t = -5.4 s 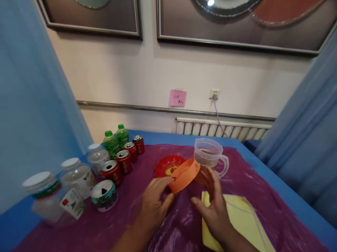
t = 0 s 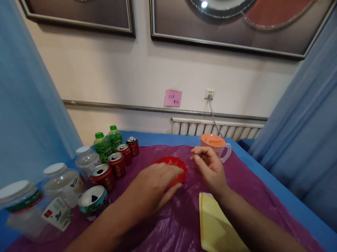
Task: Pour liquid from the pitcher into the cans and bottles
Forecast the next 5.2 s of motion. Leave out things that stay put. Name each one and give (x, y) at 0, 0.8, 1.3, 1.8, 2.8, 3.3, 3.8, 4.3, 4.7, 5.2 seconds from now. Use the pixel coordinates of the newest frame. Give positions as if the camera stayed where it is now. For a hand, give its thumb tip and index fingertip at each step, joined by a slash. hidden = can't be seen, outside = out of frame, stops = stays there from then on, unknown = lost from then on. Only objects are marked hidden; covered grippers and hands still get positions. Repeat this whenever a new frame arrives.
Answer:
green drink can: (95, 203) (95, 203) (95, 203) (95, 203) (95, 203) (95, 203) (95, 203) (95, 203) (92, 207) (131, 192)
left hand: (178, 182)/(184, 175) (138, 164)/(153, 154) (140, 129)/(150, 150) (142, 129)/(152, 151) (176, 147)/(165, 159) (206, 197)/(200, 197) (172, 187)/(170, 175) (106, 215)/(82, 204) (107, 205)/(84, 200) (145, 198)/(126, 185)
right hand: (195, 155)/(195, 154) (210, 153)/(204, 153) (208, 132)/(195, 147) (206, 133)/(193, 148) (191, 135)/(180, 151) (163, 173)/(156, 185) (149, 215)/(155, 220) (154, 220)/(164, 227) (155, 219)/(165, 226) (161, 215)/(166, 193)

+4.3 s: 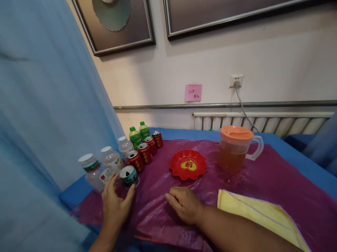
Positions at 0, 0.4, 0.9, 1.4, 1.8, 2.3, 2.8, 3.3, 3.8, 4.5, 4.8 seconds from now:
green drink can: (130, 178) (128, 178) (150, 172) (195, 155) (193, 159) (187, 157) (184, 154) (185, 155) (184, 155) (182, 157) (183, 158)
orange pitcher lid: (236, 134) (236, 134) (236, 134) (236, 134) (236, 134) (236, 134) (236, 134) (235, 132) (230, 116) (216, 126) (211, 132)
clear plastic pitcher: (233, 153) (233, 153) (233, 153) (233, 153) (233, 153) (233, 153) (233, 153) (229, 150) (225, 135) (217, 147) (215, 152)
left hand: (133, 184)/(120, 173) (136, 178)/(123, 172) (159, 177)/(147, 165) (193, 163)/(191, 145) (192, 168)/(190, 150) (189, 163)/(185, 150) (187, 159)/(181, 147) (187, 160)/(182, 149) (186, 161)/(181, 149) (185, 163)/(180, 150) (187, 165)/(181, 151)
right hand: (166, 196)/(175, 205) (167, 196)/(176, 204) (169, 193)/(175, 176) (188, 160)/(196, 146) (187, 160)/(191, 149) (192, 157)/(195, 146) (258, 133)/(261, 134) (252, 132)/(255, 144) (251, 114)/(254, 128) (234, 118)/(240, 129) (226, 123)/(233, 132)

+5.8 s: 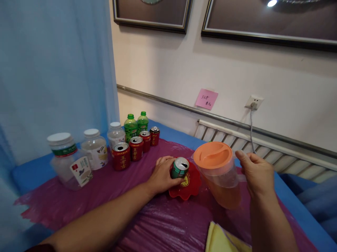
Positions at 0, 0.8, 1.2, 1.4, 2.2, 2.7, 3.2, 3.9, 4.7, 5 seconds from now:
orange pitcher lid: (213, 156) (208, 159) (207, 160) (206, 161) (204, 163) stops
clear plastic pitcher: (222, 181) (219, 183) (219, 184) (218, 185) (218, 186) stops
right hand: (235, 151)/(242, 165) (230, 152)/(239, 168) (229, 153)/(239, 168) (228, 153)/(239, 169) (226, 155)/(237, 169) stops

